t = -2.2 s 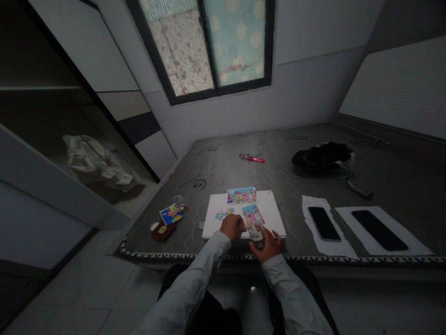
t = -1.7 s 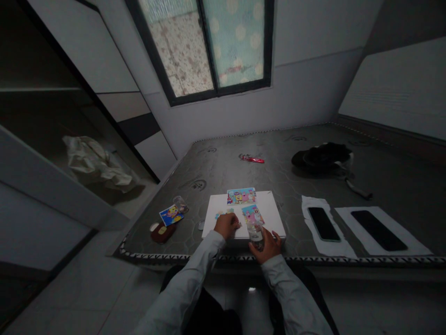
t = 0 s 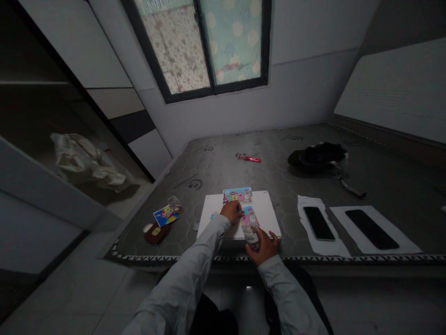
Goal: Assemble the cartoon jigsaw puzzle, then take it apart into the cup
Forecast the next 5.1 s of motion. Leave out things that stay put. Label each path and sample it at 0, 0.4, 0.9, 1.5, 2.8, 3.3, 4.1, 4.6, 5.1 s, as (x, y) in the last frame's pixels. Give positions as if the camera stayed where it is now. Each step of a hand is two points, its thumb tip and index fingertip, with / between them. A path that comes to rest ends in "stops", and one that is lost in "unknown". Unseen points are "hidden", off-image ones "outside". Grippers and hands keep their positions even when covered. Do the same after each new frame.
left hand: (243, 216)/(240, 210) (242, 216)/(241, 212) (241, 213)/(242, 211) (242, 217)/(241, 213) (242, 222)/(240, 214) (242, 221)/(241, 213) (245, 218)/(246, 217) (237, 213)/(237, 209) (233, 214)/(233, 212)

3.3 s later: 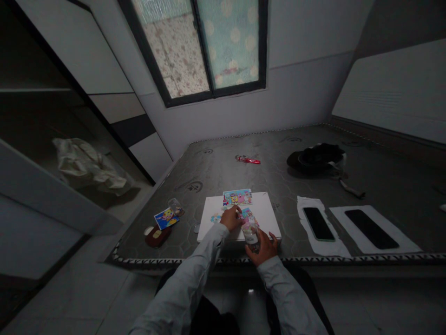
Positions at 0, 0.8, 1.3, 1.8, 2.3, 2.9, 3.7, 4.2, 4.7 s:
left hand: (242, 222)/(241, 214) (245, 220)/(246, 219) (237, 214)/(237, 211) (233, 215)/(233, 214) (229, 213)/(230, 212) (241, 217)/(238, 215) (238, 214)/(237, 211) (254, 219)/(248, 209) (251, 221)/(250, 212)

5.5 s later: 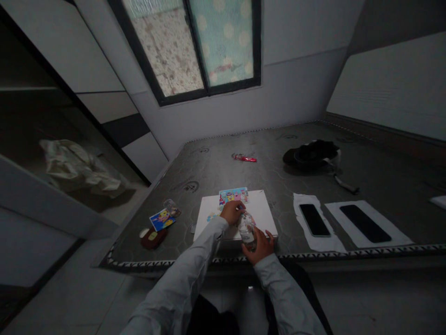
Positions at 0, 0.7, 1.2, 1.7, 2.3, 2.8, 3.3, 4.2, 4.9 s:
left hand: (244, 211)/(244, 209) (242, 209)/(244, 206) (245, 218)/(245, 211) (245, 215)/(245, 214) (249, 221)/(250, 217) (248, 221)/(254, 218) (248, 225)/(253, 221) (249, 225)/(252, 223) (247, 221)/(248, 221)

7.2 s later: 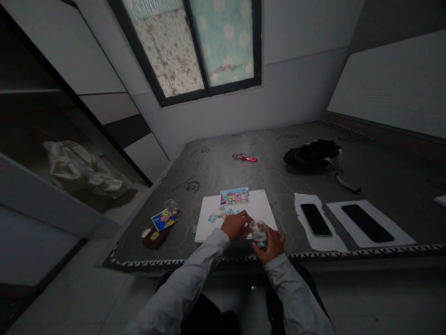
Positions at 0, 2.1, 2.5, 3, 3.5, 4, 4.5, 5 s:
clear plastic cup: (259, 234) (271, 231) (271, 230) (270, 231) (269, 232) (260, 233) (265, 232) (265, 232)
right hand: (254, 242)/(260, 226) (264, 237)/(271, 228) (263, 237)/(271, 228) (262, 238)/(271, 229) (261, 239)/(269, 230) (257, 243)/(264, 229) (259, 241)/(267, 229) (259, 240)/(267, 230)

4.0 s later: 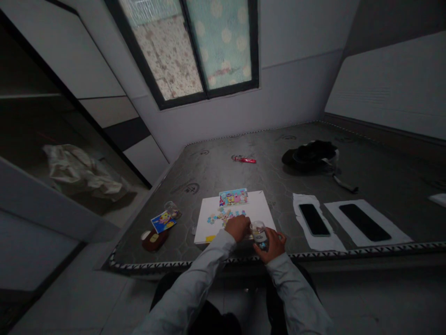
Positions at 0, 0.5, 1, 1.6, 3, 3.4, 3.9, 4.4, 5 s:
left hand: (249, 231)/(248, 227) (248, 232)/(249, 228) (249, 232)/(250, 231) (251, 229)/(253, 226) (212, 223)/(212, 214) (212, 224)/(212, 219) (209, 226)/(212, 217) (209, 224)/(209, 222) (207, 225)/(208, 223)

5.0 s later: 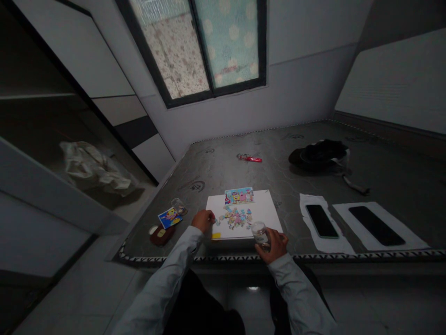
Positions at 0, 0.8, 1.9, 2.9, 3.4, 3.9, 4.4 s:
clear plastic cup: (261, 235) (261, 235) (260, 236) (257, 238) (253, 241) (256, 237) (255, 237)
left hand: (212, 222)/(213, 220) (210, 223)/(213, 219) (219, 225)/(221, 218) (242, 224)/(242, 222) (244, 223)/(246, 221) (221, 214)/(224, 211) (218, 220)/(220, 216)

